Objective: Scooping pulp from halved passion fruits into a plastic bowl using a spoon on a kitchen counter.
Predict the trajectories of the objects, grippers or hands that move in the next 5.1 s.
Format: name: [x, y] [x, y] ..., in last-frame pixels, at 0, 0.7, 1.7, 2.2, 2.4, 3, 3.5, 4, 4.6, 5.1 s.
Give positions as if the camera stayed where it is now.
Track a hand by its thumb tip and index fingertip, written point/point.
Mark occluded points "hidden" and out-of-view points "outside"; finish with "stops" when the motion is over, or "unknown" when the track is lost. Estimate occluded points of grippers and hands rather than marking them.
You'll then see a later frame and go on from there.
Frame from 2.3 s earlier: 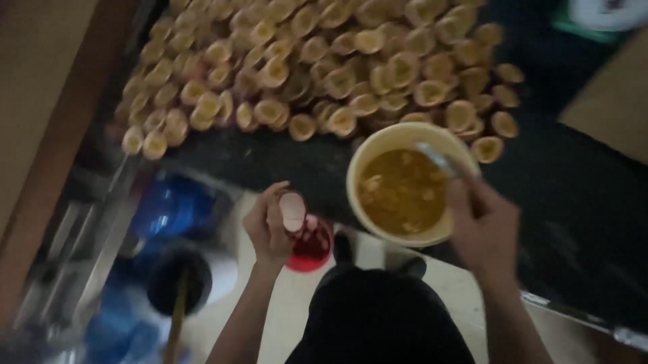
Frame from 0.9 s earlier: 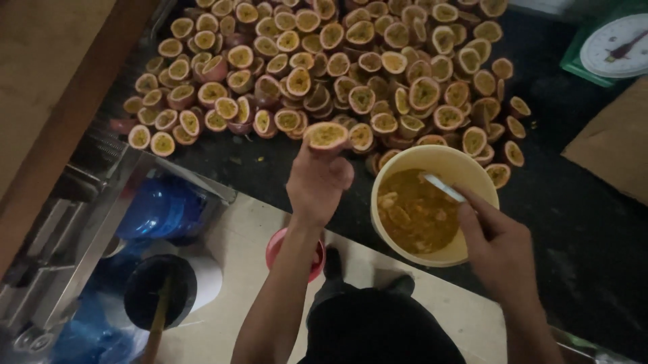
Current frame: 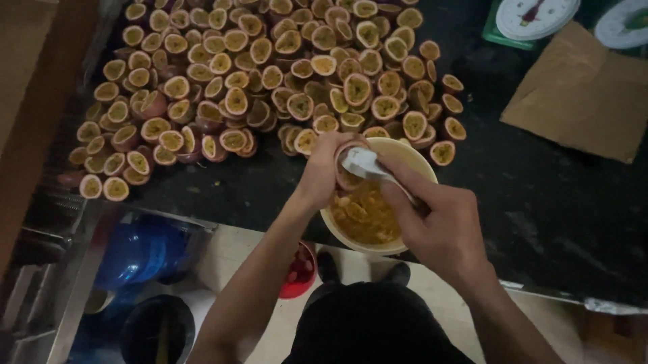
metal spoon: [373, 168] [386, 173] [404, 175] [404, 188] [416, 179] [417, 189] [409, 160] [384, 169] [369, 170] [374, 171]
passion fruit half: [350, 164] [368, 163] [386, 154] [394, 160] [400, 162] [405, 156] [374, 165] [293, 193] hidden hidden
passion fruit half: [213, 148] [213, 148] [213, 148] [213, 148] [213, 148] [213, 148] [213, 148] [213, 148] [213, 148] [227, 138]
left hand: [350, 129]/[364, 168] [376, 139]/[358, 162] [393, 126]/[397, 159] [411, 143]/[424, 144] [411, 142]/[418, 147] [421, 141]/[426, 151] [393, 161]/[389, 141] [259, 204]/[281, 169] [230, 178]/[210, 146] [215, 141]/[224, 122]
right hand: [389, 190]/[384, 154] [405, 195]/[397, 159] [419, 194]/[413, 168] [426, 205]/[415, 179] [433, 195]/[423, 170] [438, 204]/[429, 178] [395, 179]/[389, 180] [383, 196]/[385, 203] [370, 199]/[373, 188] [375, 200]/[381, 176]

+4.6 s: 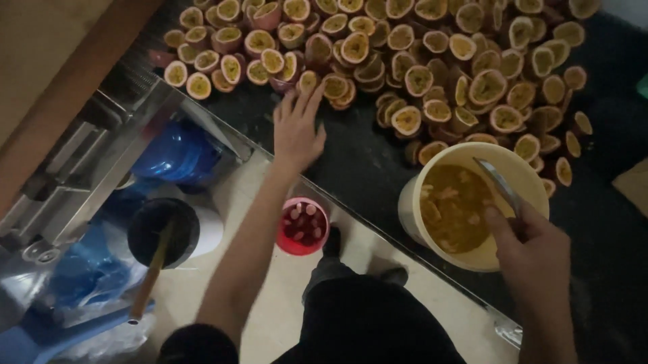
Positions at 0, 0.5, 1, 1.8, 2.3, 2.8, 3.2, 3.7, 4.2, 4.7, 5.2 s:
metal spoon: [498, 182] [499, 185] [504, 186] [545, 187] [516, 187] [533, 198] [537, 215] [548, 218] [558, 223] [556, 222] [549, 222]
passion fruit half: [288, 69] [323, 74] [374, 81] [465, 162] [448, 168] [450, 166] [456, 162] [462, 157] [466, 156] [459, 154] [470, 153]
left hand: [321, 124]/[321, 85] [321, 81]/[339, 65] [365, 83]/[406, 72] [512, 126]/[515, 172] [497, 152]/[501, 171] [514, 154]/[496, 179] [526, 151]/[501, 188] [553, 155]/[512, 181] [530, 167]/[520, 147] [511, 161]/[530, 150] [533, 159]/[564, 154]
right hand: [488, 212]/[489, 201] [490, 215]/[500, 193] [507, 213]/[511, 193] [557, 222]/[569, 183] [532, 224]/[535, 184] [542, 226]/[550, 191] [552, 237]/[543, 205] [568, 246]/[549, 215] [562, 253]/[568, 221] [575, 250]/[556, 224] [567, 249]/[558, 222]

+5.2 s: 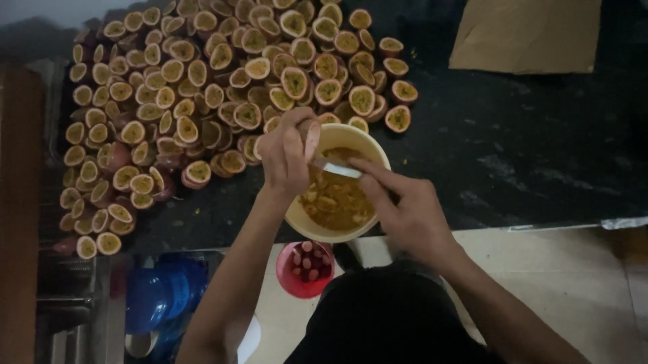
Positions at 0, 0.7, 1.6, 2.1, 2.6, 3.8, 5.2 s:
metal spoon: [341, 170] [322, 139] [332, 126] [313, 167] [332, 198] [336, 177] [335, 176]
passion fruit half: [309, 140] [306, 152] [302, 144] [252, 123] [260, 94] hidden hidden
left hand: [318, 125]/[296, 122] [319, 166]/[305, 125] [271, 136]/[298, 113] [218, 117]/[256, 112] [223, 101]/[261, 83] [252, 232]/[258, 228] [236, 179]/[224, 155]
right hand: [363, 181]/[353, 162] [310, 163]/[312, 161] [326, 151]/[328, 154] [320, 186]/[319, 162] [360, 220]/[339, 191] [347, 188]/[344, 166] [347, 187]/[343, 165]

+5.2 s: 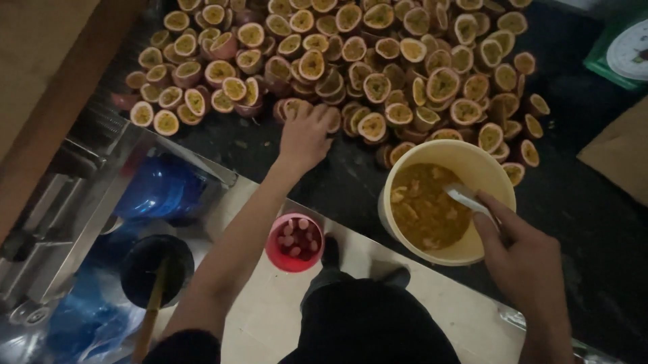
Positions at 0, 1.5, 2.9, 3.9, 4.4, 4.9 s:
metal spoon: [468, 201] [512, 193] [499, 204] [526, 207] [513, 214] [529, 202]
passion fruit half: [297, 108] [435, 158] [469, 174] [475, 177] [484, 172] [489, 166]
left hand: [329, 138]/[335, 111] [427, 116]/[469, 147] [494, 142]/[485, 180] [513, 168]/[515, 168] [527, 160]/[530, 172] [521, 157]/[530, 140]
right hand: [480, 220]/[479, 196] [532, 221]/[531, 192] [511, 235]/[504, 202] [546, 237]/[537, 206] [536, 242]/[523, 212] [551, 236]/[542, 208]

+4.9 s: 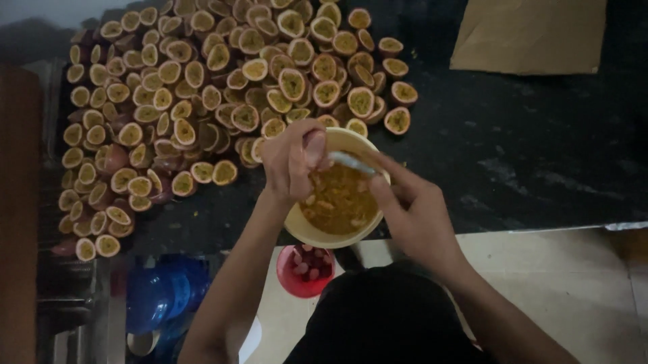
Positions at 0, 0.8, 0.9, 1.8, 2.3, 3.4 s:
metal spoon: [349, 163] [302, 172] [308, 167] [297, 172] [299, 173] [303, 150]
passion fruit half: [314, 148] [221, 200] [207, 237] hidden hidden hidden
passion fruit half: hidden hidden hidden hidden [193, 139] [293, 168]
left hand: [315, 133]/[309, 116] [209, 205]/[207, 177] [183, 245]/[194, 220] [197, 130]/[194, 148] [205, 139]/[205, 142] [273, 145]/[308, 149]
right hand: [376, 182]/[369, 158] [310, 200]/[314, 192] [323, 194]/[324, 182] [307, 195]/[307, 162] [308, 195]/[304, 160] [328, 156]/[324, 180]

